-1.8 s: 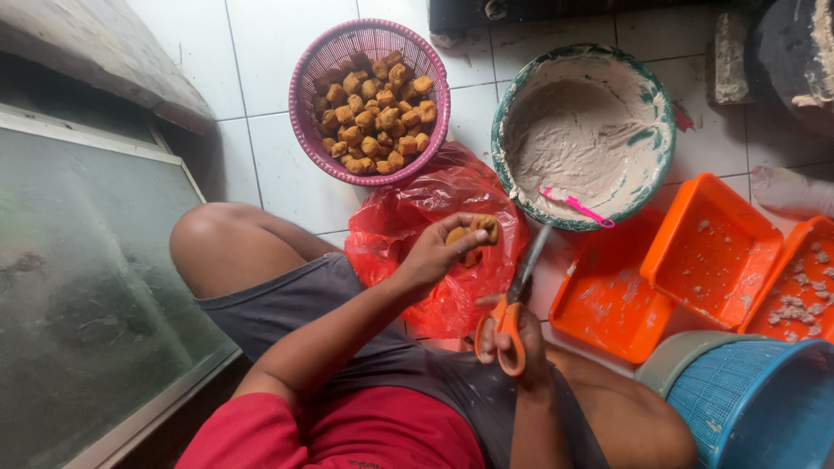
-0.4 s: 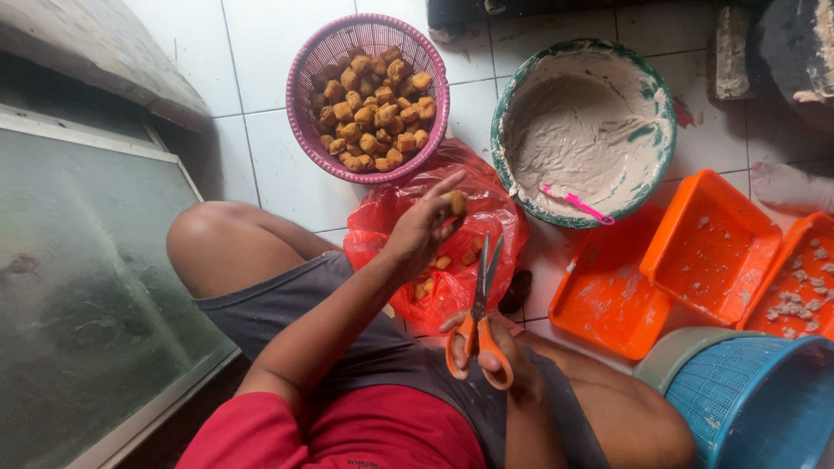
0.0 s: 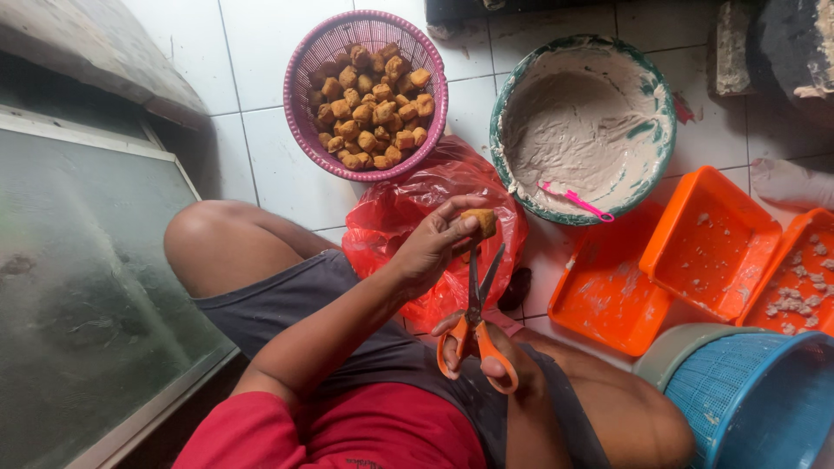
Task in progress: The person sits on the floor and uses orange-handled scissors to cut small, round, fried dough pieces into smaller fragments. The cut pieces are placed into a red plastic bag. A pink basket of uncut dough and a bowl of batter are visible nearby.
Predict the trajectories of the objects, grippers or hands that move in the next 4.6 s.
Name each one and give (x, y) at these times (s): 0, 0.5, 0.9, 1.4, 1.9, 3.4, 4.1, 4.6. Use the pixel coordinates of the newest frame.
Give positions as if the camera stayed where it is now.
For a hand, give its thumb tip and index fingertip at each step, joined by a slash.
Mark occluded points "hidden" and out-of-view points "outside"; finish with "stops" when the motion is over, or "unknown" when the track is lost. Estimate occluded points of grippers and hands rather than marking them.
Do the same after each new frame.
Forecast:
orange-handled scissors: (474, 317) (503, 302) (546, 307) (534, 300) (518, 307) (506, 297) (550, 282) (497, 310)
fried dough piece: (478, 223) (458, 206) hidden hidden hidden hidden hidden hidden
fried dough piece: hidden hidden hidden hidden hidden (462, 211) (504, 278) (481, 204)
fried dough piece: hidden hidden hidden hidden hidden (433, 217) (469, 272) (450, 214)
left hand: (471, 221)/(483, 204) (459, 206)/(464, 186) (447, 263)/(451, 259) (431, 257)/(435, 246) (435, 259)/(431, 256) (454, 217)/(456, 214) (493, 273)/(503, 265) (473, 211)/(482, 208)
right hand: (495, 367)/(435, 329) (481, 338)/(474, 321) (538, 348)/(516, 321) (516, 333)/(503, 317) (499, 336)/(491, 327) (485, 317)/(476, 310) (517, 283)/(515, 284) (512, 359)/(461, 324)

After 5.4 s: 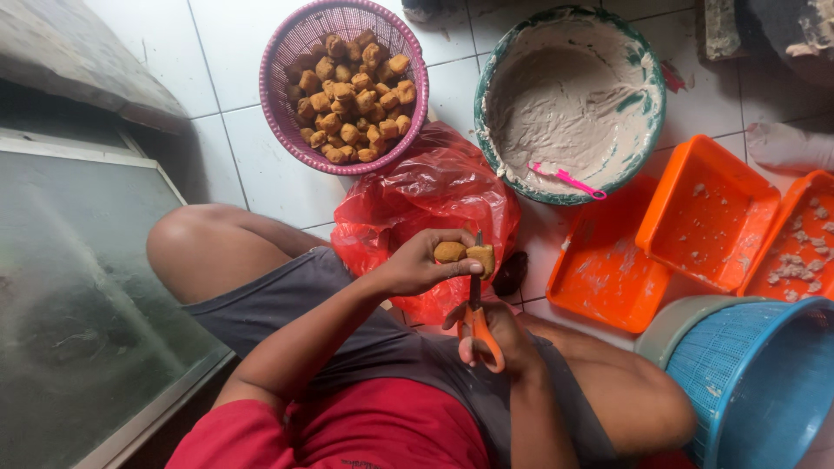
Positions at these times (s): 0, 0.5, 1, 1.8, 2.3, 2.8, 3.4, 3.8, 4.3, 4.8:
orange-handled scissors: (476, 307) (489, 291) (469, 306) (476, 304) (477, 297) (547, 296) (544, 296) (521, 289) (509, 293) (493, 300)
fried dough piece: (450, 253) (383, 165) (459, 198) (477, 257) (481, 266) hidden hidden hidden hidden hidden
left hand: (477, 268)/(480, 262) (403, 156)/(405, 143) (451, 195)/(465, 191) (478, 261)/(481, 260) (476, 273)/(487, 268) (432, 212)/(439, 194) (435, 264)/(431, 260) (444, 248)/(444, 248) (464, 245)/(454, 244) (497, 202)/(509, 207)
right hand: (461, 346)/(451, 327) (471, 315)/(461, 310) (491, 356)/(433, 324) (454, 342)/(445, 320) (464, 341)/(448, 321) (536, 336)/(511, 307) (532, 333)/(510, 307) (512, 330)/(490, 304) (515, 338)/(475, 305) (512, 350)/(451, 313)

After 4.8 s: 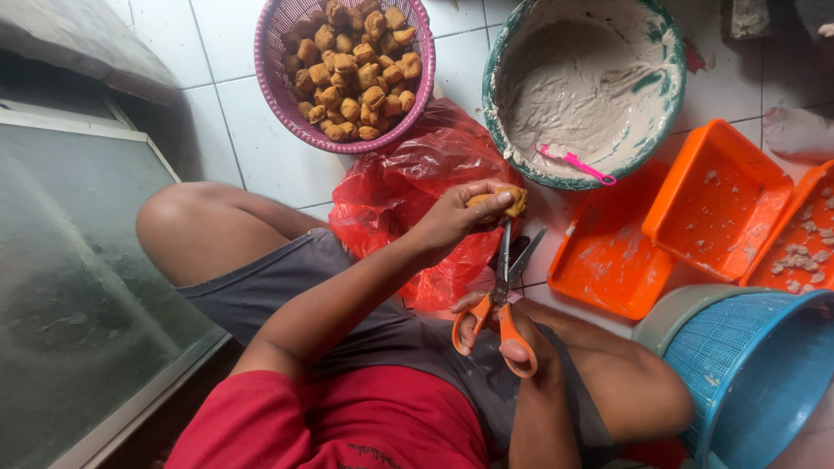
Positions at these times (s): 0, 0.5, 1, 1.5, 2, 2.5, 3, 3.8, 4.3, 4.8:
orange-handled scissors: (500, 298) (502, 290) (506, 283) (477, 298) (483, 290) (485, 282) (505, 278) (527, 261) (519, 267) (514, 270)
fried dough piece: (512, 201) (499, 250) hidden hidden hidden hidden hidden hidden hidden hidden
fried dough piece: (481, 202) (470, 239) (408, 136) (476, 186) (490, 240) (490, 234) (397, 126) hidden hidden hidden
left hand: (506, 194)/(517, 199) (493, 248)/(498, 244) (400, 125)/(418, 121) (468, 186)/(478, 174) (486, 245)/(493, 209) (484, 234)/(490, 215) (400, 135)/(388, 108) (424, 273)/(432, 252) (426, 262)/(426, 248) (435, 235)/(442, 216)
right hand: (521, 353)/(455, 310) (477, 319)/(469, 302) (493, 325)/(470, 299) (493, 350)/(438, 314) (458, 340)/(446, 306) (462, 308)/(452, 294) (487, 300)/(476, 300) (513, 285)/(496, 277) (504, 288)/(490, 286) (505, 283)/(485, 289)

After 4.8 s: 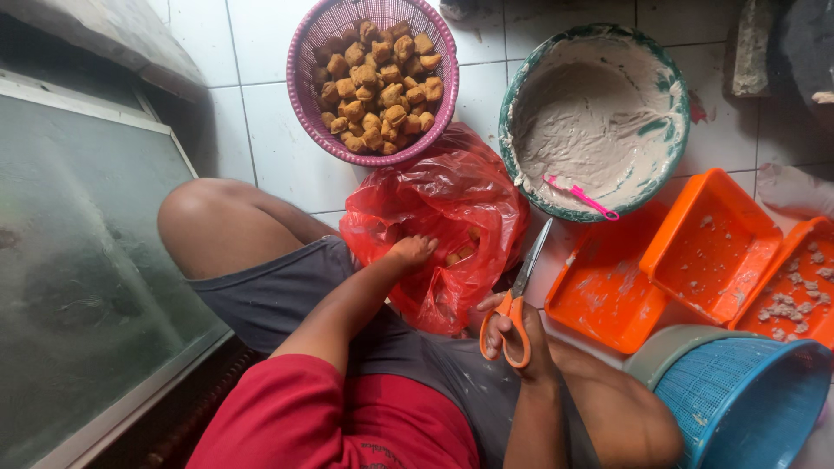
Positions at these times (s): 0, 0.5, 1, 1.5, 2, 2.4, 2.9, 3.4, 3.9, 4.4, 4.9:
orange-handled scissors: (516, 294) (553, 287) (555, 283) (505, 321) (504, 312) (536, 288) (514, 292) (497, 320) (489, 302) (495, 288) (533, 289)
fried dough piece: hidden (520, 273) (515, 254) (510, 227) (506, 265) hidden hidden hidden hidden hidden hidden
fried dough piece: hidden (499, 265) (486, 255) (480, 229) (476, 255) (505, 261) (492, 223) (512, 258) (503, 259) (450, 197) hidden
left hand: (434, 253)/(443, 235) (507, 269)/(509, 261) (509, 254)/(515, 255) (501, 225)/(510, 226) (504, 267)/(501, 264) (512, 266)/(528, 228) (482, 224)/(494, 216) (500, 254)/(512, 233) (503, 277)/(506, 249) (446, 193)/(445, 190) (440, 258)/(441, 250)
right hand: (507, 307)/(486, 311) (517, 282)/(516, 288) (515, 281)/(516, 274) (532, 382)/(458, 340) (483, 350)/(468, 327) (501, 295)/(495, 291) (505, 330)/(476, 300) (521, 378)/(452, 339) (466, 328)/(464, 310) (485, 306)/(468, 308) (519, 317)/(498, 304)

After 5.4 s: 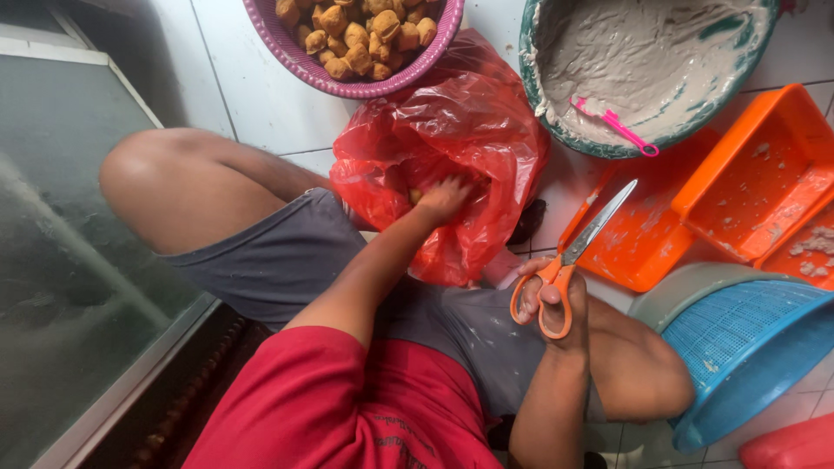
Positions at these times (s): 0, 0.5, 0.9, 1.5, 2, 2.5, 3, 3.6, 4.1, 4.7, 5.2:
orange-handled scissors: (567, 261) (563, 254) (556, 260) (534, 276) (522, 296) (522, 314) (510, 283) (513, 287) (511, 310) (507, 302) (495, 278)
fried dough piece: hidden hidden hidden (511, 166) (533, 179) (533, 216) (519, 244) hidden hidden hidden hidden
fried dough piece: hidden hidden hidden (484, 170) (504, 177) (506, 199) (496, 221) (496, 161) (516, 194) (517, 228) (514, 239)
fried dough piece: hidden hidden hidden hidden hidden hidden hidden hidden (474, 189) (480, 222) (481, 234)
left hand: (469, 204)/(480, 178) (431, 220)/(436, 200) (424, 221)/(426, 207) (505, 175)/(511, 172) (529, 178)/(546, 161) (534, 226)/(553, 192) (515, 250)/(515, 227) (504, 162)/(509, 167) (522, 201)/(524, 194) (518, 228)/(522, 229) (518, 259)/(523, 241)
right hand: (553, 297)/(525, 271) (551, 286)/(523, 265) (543, 289)/(517, 271) (540, 334)/(493, 291) (539, 359)/(476, 310) (555, 392)/(475, 334) (487, 325)/(476, 297) (519, 340)/(472, 305) (548, 385)/(462, 330) (536, 377)/(479, 333) (469, 318)/(466, 295)

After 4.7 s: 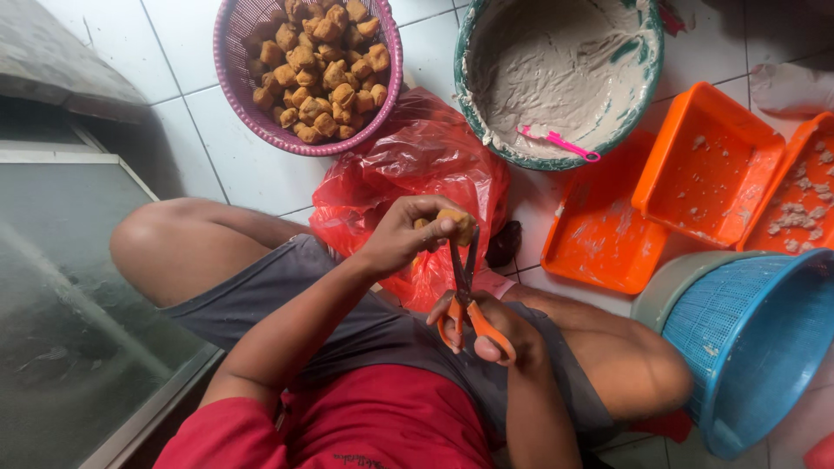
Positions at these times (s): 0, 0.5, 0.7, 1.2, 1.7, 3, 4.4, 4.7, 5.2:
orange-handled scissors: (464, 293) (464, 283) (465, 277) (469, 266) (530, 245) (469, 274) (574, 273) (568, 261) (611, 228)
fried dough piece: (456, 225) (464, 240) (463, 237) (382, 144) hidden hidden hidden hidden hidden
fried dough piece: (424, 225) (434, 240) (443, 240) (464, 239) (483, 239) (471, 231) hidden hidden hidden
left hand: (454, 223)/(463, 227) (469, 256)/(474, 242) (465, 242)/(485, 226) (376, 133)/(393, 126) (482, 240)/(490, 225) (473, 253)/(475, 234) (455, 229)/(455, 214) (448, 242)/(447, 228) (445, 210)/(439, 211)
right hand: (494, 352)/(450, 330) (445, 323)/(442, 305) (444, 306)/(439, 295) (461, 289)/(445, 291) (489, 249)/(484, 245) (450, 317)/(447, 292) (553, 303)/(539, 289) (545, 288)/(530, 275) (575, 285)/(582, 231)

